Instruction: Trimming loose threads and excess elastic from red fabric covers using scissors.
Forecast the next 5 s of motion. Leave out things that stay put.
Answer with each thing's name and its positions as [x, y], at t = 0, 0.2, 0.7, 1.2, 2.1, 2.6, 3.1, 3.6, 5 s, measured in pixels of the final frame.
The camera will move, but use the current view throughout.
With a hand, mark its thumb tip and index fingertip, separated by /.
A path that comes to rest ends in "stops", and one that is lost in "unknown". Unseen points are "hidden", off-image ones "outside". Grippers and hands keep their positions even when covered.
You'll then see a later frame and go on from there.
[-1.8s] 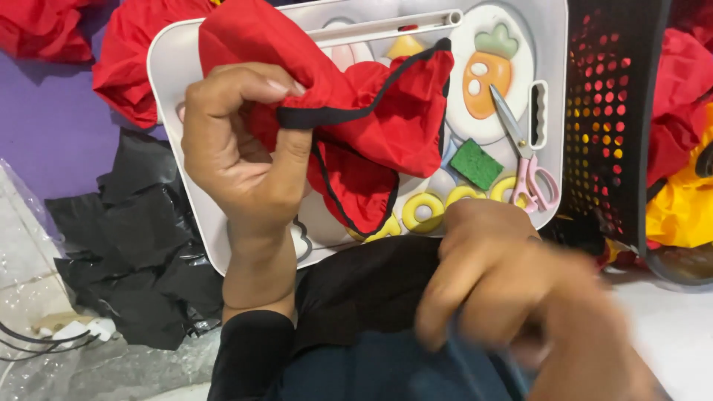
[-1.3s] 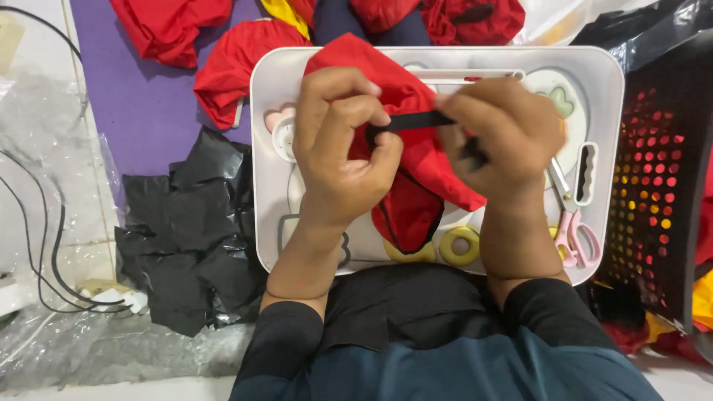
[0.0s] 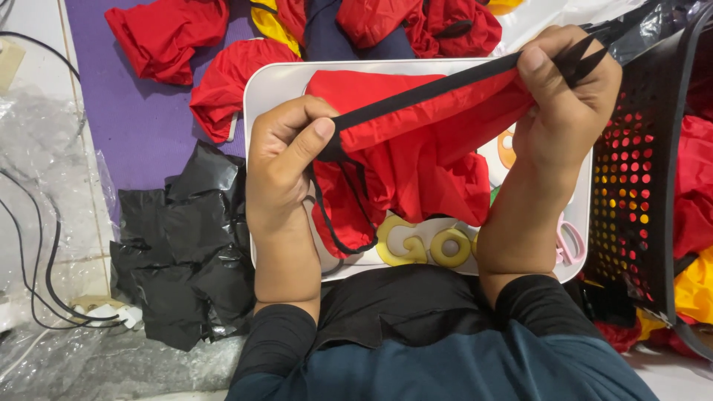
red fabric cover with black trim: [407, 150] [406, 151] [400, 155] [400, 168] stops
small black thread snips: [577, 62] [570, 57] [506, 88] [459, 126] [425, 111] [412, 113] [425, 108] [406, 116] [442, 116]
left hand: [325, 129]/[336, 129] [330, 138]/[346, 130] [354, 114]/[360, 124] [401, 147]/[390, 117] [361, 128]/[360, 116] [374, 132]/[372, 123] [372, 132]/[373, 124] [375, 134]/[373, 124] [383, 126]/[391, 121]
right hand: [531, 57]/[531, 59] [526, 54]/[527, 57] [460, 66]/[469, 48] [401, 124]/[409, 107] [422, 134]/[418, 96] [417, 135]/[413, 100] [428, 129]/[423, 93] [418, 135]/[413, 104] [416, 129]/[423, 108]

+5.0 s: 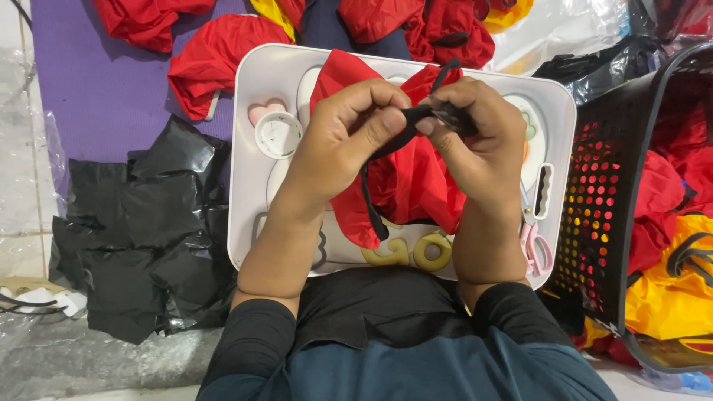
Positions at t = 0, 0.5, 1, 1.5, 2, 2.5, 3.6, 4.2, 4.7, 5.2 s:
small black thread snips: [452, 116] [480, 113] [452, 113] [447, 118] [454, 117] [443, 118] [432, 117] [429, 111] [467, 94] [454, 104]
left hand: [399, 119]/[406, 116] [392, 124]/[395, 109] [393, 124]/[396, 111] [395, 131]/[398, 117] [395, 131]/[401, 118] [398, 129]/[404, 117] [401, 131]/[403, 113] [385, 126]/[387, 109] [387, 122]/[395, 100] [393, 114]/[399, 110]
right hand: [424, 127]/[435, 107] [458, 131]/[468, 94] [441, 133]/[443, 92] [434, 138]/[444, 105] [442, 136]/[454, 99] [437, 134]/[447, 100] [429, 124]/[437, 99] [430, 130]/[436, 98] [450, 104]/[460, 76] [423, 111]/[428, 92]

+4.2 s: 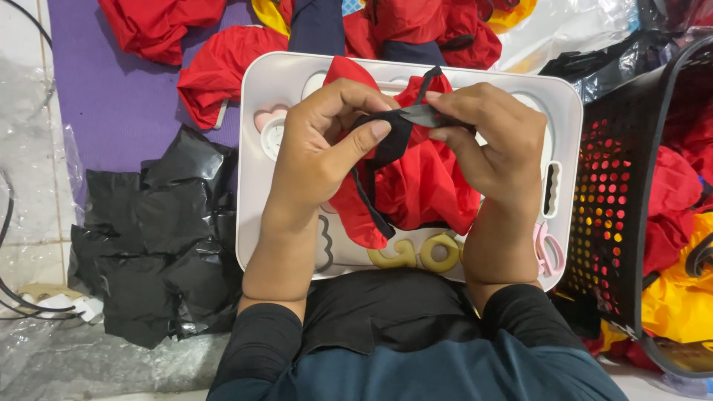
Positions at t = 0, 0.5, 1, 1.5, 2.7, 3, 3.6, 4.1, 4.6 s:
small black thread snips: [428, 116] [465, 98] [452, 109] [453, 110] [423, 103] [428, 101] [437, 103] [424, 97] [430, 105]
left hand: [383, 132]/[385, 115] [385, 128]/[392, 106] [391, 120]/[397, 116] [396, 114]/[400, 105] [396, 113]/[393, 100] [396, 112]/[395, 98] [391, 118]/[396, 109] [392, 126]/[387, 98] [386, 120]/[378, 97]
right hand: [429, 135]/[434, 103] [448, 109]/[457, 80] [422, 116]/[426, 97] [423, 121]/[435, 96] [425, 114]/[434, 91] [429, 114]/[440, 90] [428, 115]/[435, 89] [418, 119]/[427, 85] [432, 126]/[437, 91]

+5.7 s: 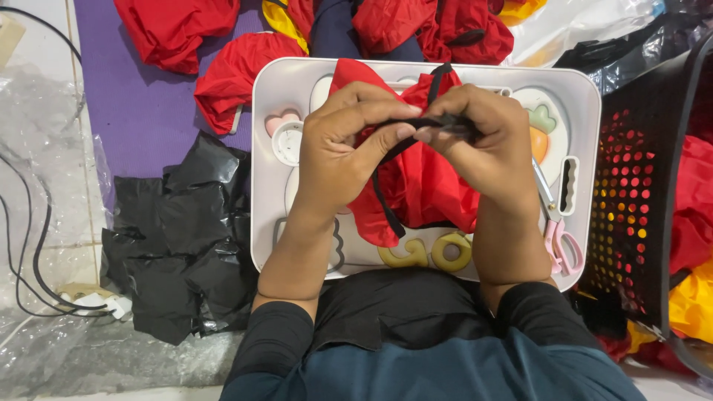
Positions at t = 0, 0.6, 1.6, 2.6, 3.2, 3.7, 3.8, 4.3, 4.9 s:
red fabric cover with black trim: [414, 167] [414, 158] [418, 159] [417, 134] [426, 140] [431, 140] [432, 136] [438, 128] [427, 131]
small black thread snips: [457, 127] [494, 101] [465, 140] [549, 102] [486, 108] [451, 141] [458, 138] [539, 116] [552, 88]
left hand: [411, 134]/[414, 114] [379, 123]/[386, 142] [413, 130]/[411, 109] [323, 103]/[336, 116] [357, 119]/[368, 100] [389, 129]/[390, 115] [374, 122]/[374, 115] [361, 104]/[365, 120] [337, 111]/[344, 122]
right hand: [430, 135]/[433, 126] [470, 112]/[466, 111] [420, 130]/[434, 105] [515, 63]/[525, 70] [454, 93]/[463, 77] [431, 114]/[441, 101] [446, 104]/[456, 92] [521, 68]/[533, 76] [506, 64]/[507, 73]

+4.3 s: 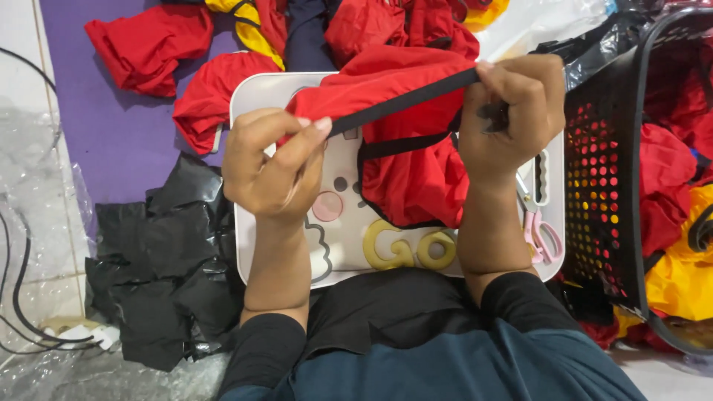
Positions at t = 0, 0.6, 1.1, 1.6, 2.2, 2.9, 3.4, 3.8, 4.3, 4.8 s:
red fabric cover with black trim: [399, 131] [390, 135] [385, 140] [378, 154] [377, 158] [380, 156] [376, 151] [377, 150] [376, 158] [380, 157]
small black thread snips: [492, 115] [502, 88] [472, 117] [475, 139] [476, 135] [497, 128] [509, 100] [534, 99] [509, 106] [514, 112]
left hand: [323, 114]/[325, 128] [300, 122]/[308, 132] [321, 168]/[315, 145] [336, 193]/[338, 173] [320, 154]/[308, 140] [277, 121]/[269, 101] [254, 122]/[269, 128] [229, 125]/[247, 126] [265, 133]/[272, 140] [279, 141]/[297, 132]
right hand: [472, 70]/[481, 78] [458, 68]/[461, 76] [436, 81]/[436, 78] [447, 96]/[433, 78] [448, 104]/[437, 84] [460, 88]/[458, 82] [465, 88]/[465, 85] [491, 78]/[492, 81] [465, 95]/[467, 94] [465, 96]/[471, 97]

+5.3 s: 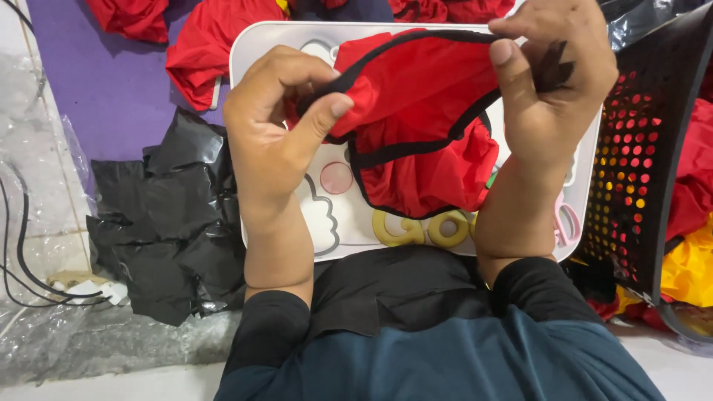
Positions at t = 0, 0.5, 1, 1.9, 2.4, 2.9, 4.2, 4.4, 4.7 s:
red fabric cover with black trim: [418, 120] [416, 130] [432, 115] [416, 118] [413, 106] [415, 129] [400, 132] [402, 133] [412, 129]
small black thread snips: [551, 69] [450, 149] [575, 122] [483, 146] [539, 168] [496, 96] [529, 71] [490, 86] [526, 99]
left hand: [354, 102]/[335, 86] [397, 123]/[405, 109] [333, 92]/[346, 115] [354, 118]/[373, 92] [275, 117]/[299, 123] [350, 160]/[368, 80] [349, 97]/[345, 104] [359, 100]/[360, 85] [355, 79]/[364, 61]
right hand: [493, 37]/[501, 34] [415, 107]/[411, 88] [554, 56]/[549, 48] [421, 108]/[440, 93] [504, 78]/[491, 91] [450, 81]/[456, 70] [472, 60]/[472, 60] [431, 63]/[434, 60] [461, 39]/[496, 27]

